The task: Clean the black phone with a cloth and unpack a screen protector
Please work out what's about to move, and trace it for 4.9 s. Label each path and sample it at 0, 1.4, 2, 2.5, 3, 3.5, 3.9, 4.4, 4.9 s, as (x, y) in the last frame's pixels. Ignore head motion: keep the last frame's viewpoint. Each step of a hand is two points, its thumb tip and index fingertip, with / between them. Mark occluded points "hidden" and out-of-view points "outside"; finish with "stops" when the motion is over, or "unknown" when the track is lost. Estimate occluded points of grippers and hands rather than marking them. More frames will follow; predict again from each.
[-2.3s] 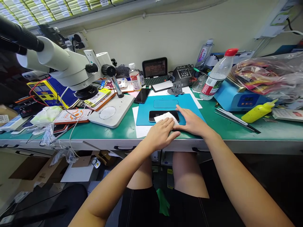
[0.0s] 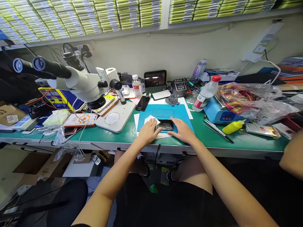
white cleaning cloth: (151, 122) (149, 124) (165, 121) (167, 125) (149, 124) (150, 121) (165, 121) (164, 127) (150, 122)
left hand: (162, 129)/(158, 121) (154, 131)/(154, 124) (174, 127)/(172, 118) (175, 136)/(174, 126) (154, 132)/(154, 125) (153, 127)/(155, 121) (173, 129)/(172, 120) (171, 140)/(171, 129) (156, 128)/(154, 121)

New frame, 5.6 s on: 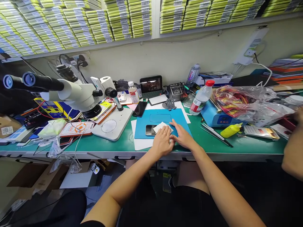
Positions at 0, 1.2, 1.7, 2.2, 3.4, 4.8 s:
white cleaning cloth: (162, 129) (153, 128) (164, 128) (154, 133) (163, 130) (147, 128)
left hand: (174, 139)/(170, 128) (167, 135)/(160, 126) (176, 139)/(172, 128) (164, 144)/(160, 133) (177, 142)/(171, 130) (161, 136)/(153, 126)

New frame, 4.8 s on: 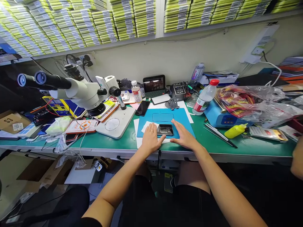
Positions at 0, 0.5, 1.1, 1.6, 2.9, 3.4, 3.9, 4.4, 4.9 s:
white cleaning cloth: (150, 127) (164, 127) (166, 133) (149, 133) (165, 127) (151, 134) (148, 127) (163, 127) (159, 134)
left hand: (164, 136)/(155, 126) (179, 137)/(171, 124) (181, 146)/(174, 132) (159, 145)/(157, 132) (179, 138)/(173, 127) (162, 144)/(158, 133) (156, 132)/(152, 125) (176, 134)/(171, 125) (169, 146)/(167, 135)
right hand: (169, 141)/(171, 119) (175, 139)/(174, 118) (178, 137)/(174, 118) (177, 137)/(174, 118) (171, 136)/(172, 119) (168, 139)/(171, 120) (168, 137)/(169, 121) (172, 136)/(174, 118) (169, 140)/(173, 119)

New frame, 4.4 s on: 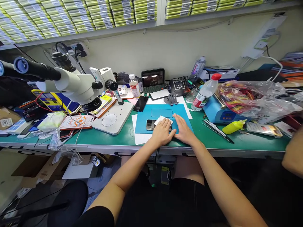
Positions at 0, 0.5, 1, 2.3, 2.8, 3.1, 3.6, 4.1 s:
white cleaning cloth: (162, 122) (159, 129) (147, 124) (150, 123) (165, 126) (158, 130) (147, 126) (145, 129)
left hand: (176, 130)/(171, 121) (168, 142)/(167, 130) (155, 130)/(151, 122) (165, 130)/(156, 121) (181, 133)/(172, 123) (169, 140)/(162, 129) (157, 133)/(151, 124) (153, 136)/(148, 127)
right hand: (171, 132)/(174, 114) (168, 135)/(173, 114) (168, 134)/(172, 114) (169, 134)/(173, 113) (181, 126)/(177, 111) stops

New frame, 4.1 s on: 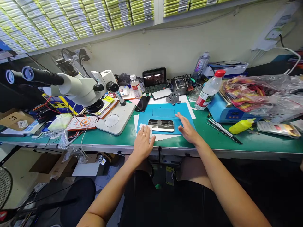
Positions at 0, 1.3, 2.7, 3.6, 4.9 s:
white cleaning cloth: (145, 129) (151, 129) (160, 127) (152, 123) (151, 120)
left hand: (154, 136)/(149, 127) (159, 136)/(157, 127) (172, 134)/(166, 123) (164, 128)/(159, 120) (163, 127)/(156, 118)
right hand: (179, 127)/(177, 111) (179, 127)/(177, 112) (169, 132)/(170, 116) stops

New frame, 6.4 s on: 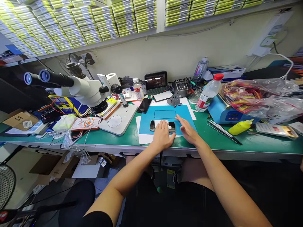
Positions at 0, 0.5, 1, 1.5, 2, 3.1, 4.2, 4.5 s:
white cleaning cloth: (160, 124) (166, 133) (152, 125) (168, 126) (155, 122) (170, 124) (150, 131) (151, 124)
left hand: (174, 132)/(166, 121) (178, 145)/(171, 131) (162, 131)/(154, 122) (185, 139)/(175, 125) (168, 128)/(159, 119) (185, 135)/(176, 122) (163, 139)/(155, 127) (162, 130)/(155, 121)
right hand: (181, 127)/(176, 114) (183, 127)/(177, 113) (183, 127)/(176, 114) (183, 127)/(176, 115) (182, 127)/(175, 114) (184, 126)/(176, 114) (182, 126)/(176, 115) (171, 132)/(172, 118)

